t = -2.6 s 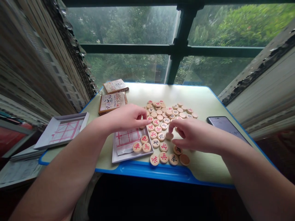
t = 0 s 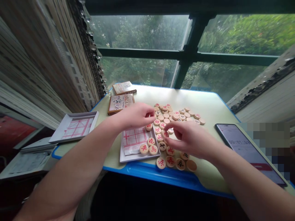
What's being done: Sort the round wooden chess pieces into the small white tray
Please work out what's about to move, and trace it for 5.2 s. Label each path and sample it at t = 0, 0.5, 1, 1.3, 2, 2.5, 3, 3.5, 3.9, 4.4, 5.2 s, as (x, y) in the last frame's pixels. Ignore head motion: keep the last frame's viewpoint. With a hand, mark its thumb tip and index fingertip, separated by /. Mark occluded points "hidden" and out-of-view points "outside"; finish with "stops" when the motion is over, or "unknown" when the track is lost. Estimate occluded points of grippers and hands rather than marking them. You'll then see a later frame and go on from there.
round wooden chess piece, red character: hidden hidden (188, 131) (187, 129) (168, 122) (148, 127) (147, 133) (149, 134) (149, 135) (150, 135) (151, 133)
left hand: (155, 118)/(150, 122) (152, 106)/(145, 110) (155, 109)/(149, 113) (155, 110)/(149, 113) (171, 127)/(171, 127) (154, 132)/(151, 130) (152, 136)/(139, 141) (148, 137)/(140, 139) (146, 136)/(141, 142) (148, 136)/(144, 140) (142, 155)/(136, 148)
right hand: (166, 137)/(165, 133) (174, 127)/(169, 127) (187, 127)/(187, 127) (186, 124)/(188, 127) (172, 130)/(166, 122) (169, 131)/(166, 124) (164, 139)/(163, 138) (154, 143)/(153, 143) (153, 139)/(153, 138) (154, 140)/(156, 141) (155, 143)/(160, 146)

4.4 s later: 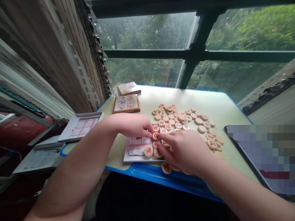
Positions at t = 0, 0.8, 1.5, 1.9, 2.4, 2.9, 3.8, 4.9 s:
round wooden chess piece, red character: hidden hidden hidden hidden (214, 138) (212, 139) (171, 123) (148, 144)
left hand: (154, 137)/(148, 141) (147, 157)/(141, 149) (151, 154)/(149, 154) (151, 153)/(147, 148) (170, 139)/(160, 138) (180, 140)/(176, 138) (172, 123)/(168, 126) (153, 139)/(143, 141)
right hand: (160, 142)/(162, 142) (160, 145)/(166, 148) (168, 139)/(171, 142) (183, 133)/(187, 137) (219, 124)/(218, 123) (209, 145)/(212, 149) (172, 127)/(173, 126) (172, 132)/(173, 131)

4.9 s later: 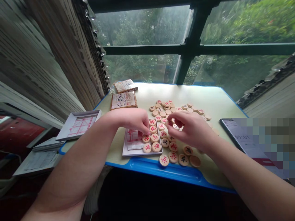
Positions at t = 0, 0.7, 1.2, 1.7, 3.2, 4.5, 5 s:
round wooden chess piece, red character: (170, 122) (170, 117) (162, 124) (146, 128) (147, 131) stops
round wooden chess piece, red character: hidden hidden hidden (162, 127) (164, 126) (163, 122) (161, 119)
left hand: (151, 134)/(141, 136) (165, 122)/(166, 121) (164, 124)/(160, 125) (145, 127)/(139, 129) (147, 129)/(150, 129) (160, 125)/(158, 124) (161, 122)/(160, 121)
right hand: (169, 125)/(170, 125) (164, 122)/(166, 119) (166, 118)/(166, 123) (163, 132)/(168, 135) (162, 126)/(167, 128) (164, 123)/(161, 116) (162, 125)/(162, 120)

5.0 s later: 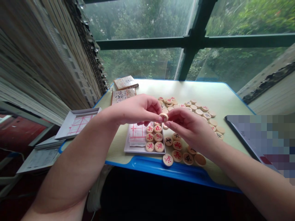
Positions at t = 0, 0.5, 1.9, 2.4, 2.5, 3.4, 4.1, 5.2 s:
round wooden chess piece, red character: (164, 117) (150, 121) stops
round wooden chess piece, dark character: hidden (154, 105) (154, 105) (154, 107) (154, 108) (153, 111) hidden hidden
left hand: (164, 120)/(163, 119) (150, 125)/(145, 127) (143, 121)/(140, 123) (160, 109)/(157, 114) (157, 108)/(153, 113) (154, 107)/(157, 108) (152, 105)/(156, 106) (152, 100)/(152, 101)
right hand: (165, 123)/(165, 118) (173, 117)/(172, 117) (176, 117)/(170, 115) (169, 121)/(168, 119) (170, 122)/(167, 121) (172, 117)/(173, 121) (173, 116)/(172, 120) (175, 115)/(172, 112)

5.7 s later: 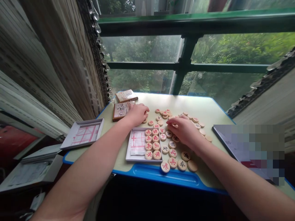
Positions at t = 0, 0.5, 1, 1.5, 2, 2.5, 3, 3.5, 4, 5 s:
round wooden chess piece, red character: (151, 123) (151, 123) (151, 123) (151, 123) (151, 123) (151, 123) (151, 123) (151, 123) (153, 116) (165, 116)
left hand: (148, 114)/(149, 112) (151, 116)/(150, 117) (151, 116)/(150, 118) (151, 118)/(150, 119) (144, 110)/(149, 109) (149, 115)/(151, 113) (151, 116)/(152, 115) (146, 113)/(150, 112) (150, 119)/(152, 118) (163, 120)/(163, 116)
right hand: (169, 124)/(167, 124) (168, 125)/(168, 126) (159, 151)/(154, 148) (168, 132)/(163, 133) (171, 123)/(169, 119) (170, 123)/(167, 119) (167, 124)/(165, 121) (174, 117)/(170, 117) (166, 125)/(161, 121) (171, 119)/(167, 118)

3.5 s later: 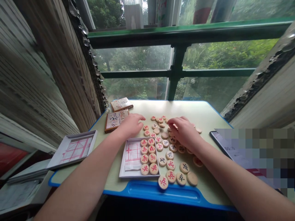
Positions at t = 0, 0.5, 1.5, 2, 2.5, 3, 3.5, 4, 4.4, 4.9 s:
round wooden chess piece, red character: (146, 128) (147, 126) (158, 126) (145, 123) (146, 124) (145, 124) (145, 124) stops
left hand: (141, 121)/(145, 120) (146, 128)/(148, 126) (158, 129)/(158, 124) (147, 124)/(145, 123) (146, 125)/(146, 122) (146, 125)/(146, 122) (146, 125)/(146, 122) (146, 126)/(145, 124) (157, 127)/(153, 122) (172, 140)/(164, 142)
right hand: (170, 125)/(166, 125) (161, 133)/(157, 129) (166, 127)/(162, 126) (166, 127)/(165, 126) (165, 127)/(165, 125) (166, 129)/(164, 130) (165, 132)/(163, 135) (171, 132)/(170, 131) (170, 138)/(175, 138) (177, 135)/(182, 142)

